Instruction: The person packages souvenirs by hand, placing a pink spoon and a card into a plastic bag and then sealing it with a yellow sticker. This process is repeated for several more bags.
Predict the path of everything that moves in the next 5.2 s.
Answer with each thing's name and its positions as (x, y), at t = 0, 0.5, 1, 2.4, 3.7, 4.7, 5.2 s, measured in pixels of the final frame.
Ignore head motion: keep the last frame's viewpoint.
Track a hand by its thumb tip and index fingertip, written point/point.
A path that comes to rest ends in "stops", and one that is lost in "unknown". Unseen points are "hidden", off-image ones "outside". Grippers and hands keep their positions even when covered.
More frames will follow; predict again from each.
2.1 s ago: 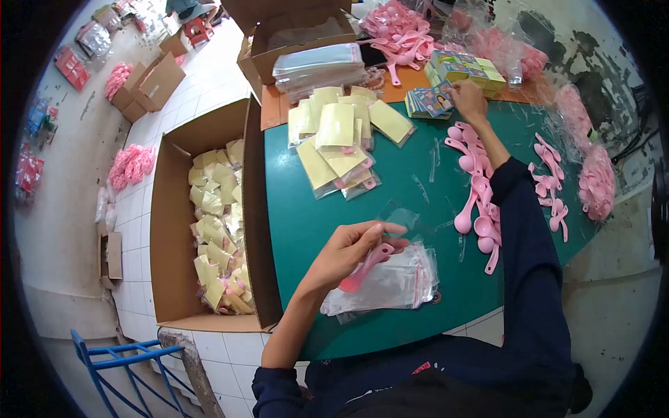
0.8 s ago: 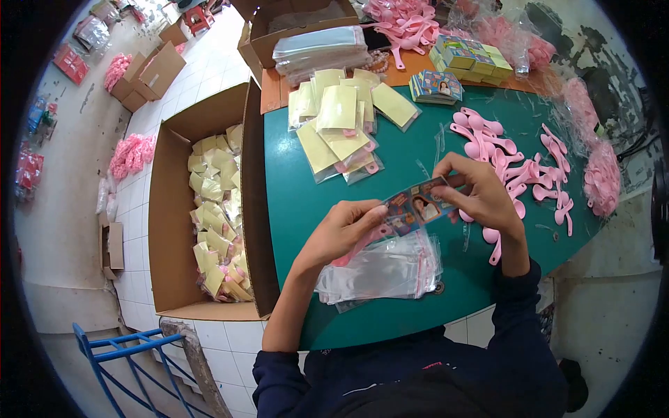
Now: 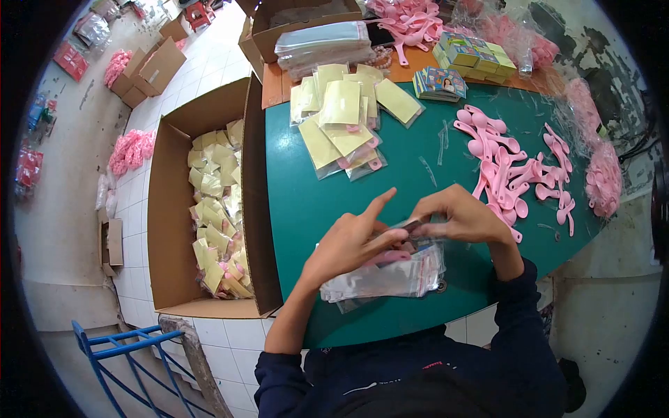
pink plastic spoon: (385, 257) (405, 246) (404, 214) (389, 258) (386, 268) stops
clear plastic bag: (392, 242) (406, 232) (405, 211) (371, 232) (368, 240) stops
photo card with yellow back: (402, 231) (403, 228) (395, 203) (370, 226) (367, 236) stops
left hand: (403, 234)/(393, 190) (389, 262)/(387, 193) (369, 262)/(346, 212) (370, 276)/(355, 242) (358, 285)/(354, 278) (360, 277)/(353, 270) (360, 282)/(358, 270)
right hand: (417, 241)/(420, 225) (440, 223)/(440, 216) (437, 234)/(431, 209) (388, 312)/(389, 302) (398, 278)/(398, 270) (395, 262)/(399, 258) (394, 262)/(391, 252)

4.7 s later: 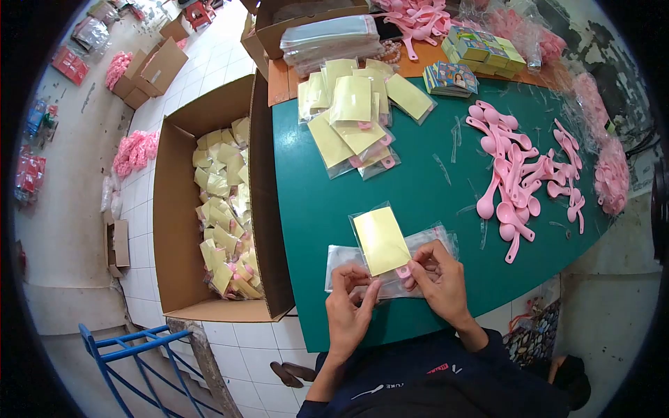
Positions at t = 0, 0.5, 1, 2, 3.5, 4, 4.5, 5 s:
pink plastic spoon: (402, 272) (402, 272) (414, 264) (379, 85) (379, 85) hidden hidden hidden
clear plastic bag: (383, 243) (380, 243) (389, 241) (365, 67) stops
photo card with yellow back: (382, 239) (379, 240) (387, 237) (364, 65) stops
pink plastic spoon: (489, 195) (489, 195) (489, 195) (504, 185) (433, 218) (383, 255) (383, 254) (393, 258)
clear plastic bag: hidden hidden (356, 270) (394, 264) (420, 229) (399, 226) (394, 223) (408, 239)
photo card with yellow back: hidden hidden hidden (454, 74) (454, 74) (454, 74) (457, 79) (456, 206)
left hand: (375, 280)/(368, 273) (375, 284)/(373, 272) (376, 291)/(365, 260) (421, 254)/(416, 227) (402, 227)/(412, 224) (378, 204)/(403, 214) (383, 206)/(403, 209) (405, 216)/(419, 214)
right hand: (411, 264)/(414, 260) (410, 264)/(406, 254) (423, 252)/(412, 237) (504, 183)/(509, 173) (461, 190)/(455, 187) (457, 73)/(455, 74) (473, 78)/(474, 72) (480, 194)/(479, 182)

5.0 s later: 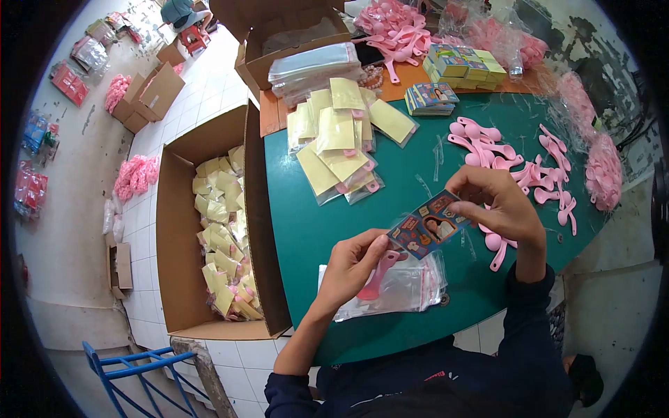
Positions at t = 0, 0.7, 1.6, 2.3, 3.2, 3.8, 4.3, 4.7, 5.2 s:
pink plastic spoon: (377, 276) (393, 277) (403, 228) hidden (392, 269) (401, 296) (403, 300) (402, 301) hidden
clear plastic bag: (390, 257) (401, 268) (412, 214) (379, 239) (378, 251) (379, 274) (381, 274) (380, 276) (352, 94)
photo card with yellow back: (428, 225) (411, 256) (402, 212) (375, 229) (372, 240) (376, 270) (379, 270) (378, 273) (350, 92)
left hand: (384, 236)/(399, 234) (401, 257)/(385, 201) (363, 253)/(338, 207) (367, 293)/(354, 253) (368, 290)/(387, 287) (375, 315)/(373, 308) (375, 307)/(365, 299) (374, 307)/(370, 293) (381, 254)/(379, 233)
right hand: (452, 211)/(451, 200) (424, 250)/(429, 239) (423, 221)/(427, 212) (380, 300)/(382, 287) (419, 283)/(406, 257) (408, 303)/(411, 296) (407, 287)/(413, 286) (407, 294)/(401, 273) (509, 244)/(511, 229)

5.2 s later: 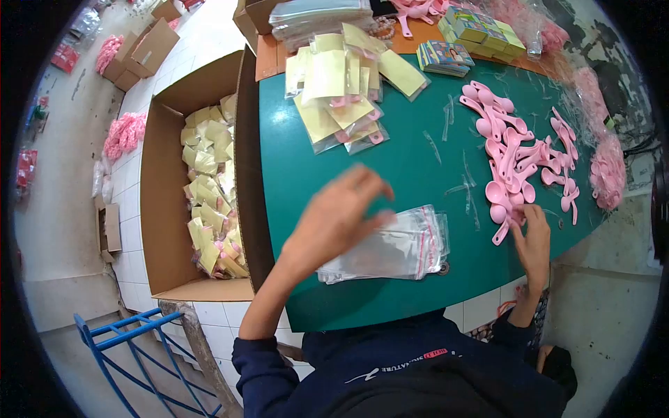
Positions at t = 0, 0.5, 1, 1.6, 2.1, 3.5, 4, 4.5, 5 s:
pink plastic spoon: (500, 213) (496, 190) (455, 211) (433, 210) (367, 209) (367, 211) (390, 242) (383, 250) (390, 254)
clear plastic bag: (385, 247) (383, 241) (370, 229) (393, 231) (366, 187) (373, 206) (398, 233) (390, 239) (385, 242)
photo card with yellow back: hidden hidden (446, 53) (446, 53) (442, 46) (436, 171) (413, 218) (396, 230) (387, 234)
left hand: (384, 212)/(383, 187) (395, 226)/(388, 216) (377, 220)/(374, 196) (403, 224)/(413, 215) (346, 171)/(372, 157) (366, 186)/(384, 172) (404, 217)/(382, 141) (364, 245)/(333, 168) (364, 252)/(336, 185)
right hand: (515, 220)/(519, 204) (507, 202)/(508, 194) (488, 201)/(490, 191) (445, 203)/(474, 177) (445, 25)/(446, 41) (480, 147)/(485, 133) (422, 229)/(420, 201) (426, 226)/(441, 222) (424, 234)/(430, 230)

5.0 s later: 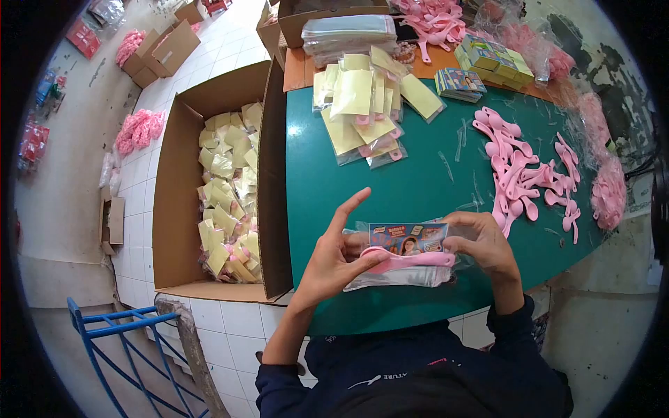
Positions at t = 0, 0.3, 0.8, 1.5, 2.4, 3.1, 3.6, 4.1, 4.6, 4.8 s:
pink plastic spoon: (407, 260) (409, 265) (415, 242) (412, 265) (416, 275) (417, 287) (414, 291) (421, 212) (420, 129) (420, 129)
clear plastic bag: (406, 246) (407, 250) (406, 222) (401, 239) (401, 265) (397, 256) (394, 259) (412, 104) stops
photo card with yellow back: (408, 238) (407, 244) (408, 206) (402, 227) (398, 240) (397, 251) (394, 253) (411, 99) stops
left hand: (385, 256)/(361, 193) (386, 262)/(369, 201) (383, 275)/(365, 237) (385, 280)/(371, 241) (377, 299)/(381, 277) (392, 294)/(388, 289) (389, 291)/(386, 270) (410, 258)/(415, 233) (404, 234)/(402, 224) (407, 230)/(402, 222)
right hand: (439, 241)/(444, 238) (442, 244)/(449, 244) (419, 289)/(412, 261) (396, 305)/(399, 296) (429, 284)/(427, 273) (429, 277)/(432, 273) (429, 278)/(424, 261) (505, 236)/(494, 224) (508, 249)/(501, 240) (509, 237)/(503, 225)

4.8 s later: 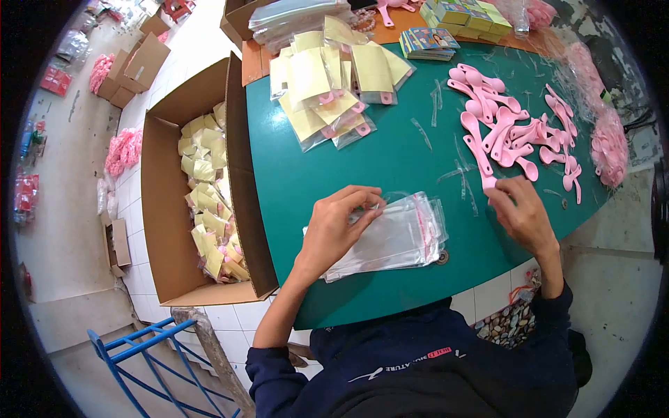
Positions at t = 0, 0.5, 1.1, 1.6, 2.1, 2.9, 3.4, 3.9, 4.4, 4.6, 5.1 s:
pink plastic spoon: (498, 181) (446, 189) (418, 198) (361, 193) (347, 191) (354, 213) (382, 220) (378, 185) (388, 181) (392, 154) hidden
clear plastic bag: (376, 230) (360, 223) (372, 219) (362, 179) (360, 161) (365, 188) (393, 204) (379, 167) (379, 166) (388, 145) (361, 198)
photo card with yellow back: hidden hidden (421, 35) (421, 35) (428, 38) (419, 137) (407, 191) (379, 157) (372, 161) (381, 140) (356, 184)
left hand: (380, 211)/(374, 203) (376, 227)/(361, 205) (379, 223)/(379, 184) (346, 161)/(371, 159) (327, 152)/(350, 147) (345, 167)/(368, 169) (388, 194)/(393, 169) (346, 188)/(315, 134) (358, 190)/(327, 137) (330, 165)/(301, 131) (358, 228)/(331, 187)
right hand: (501, 205)/(493, 193) (488, 188)/(492, 155) (449, 190)/(443, 151) (405, 142)/(389, 132) (444, 20)/(447, 16) (454, 116)/(458, 106) (423, 192)/(416, 169) (414, 154)/(426, 144) (408, 151)/(409, 146) (410, 138)/(408, 126) (386, 250)/(380, 235)

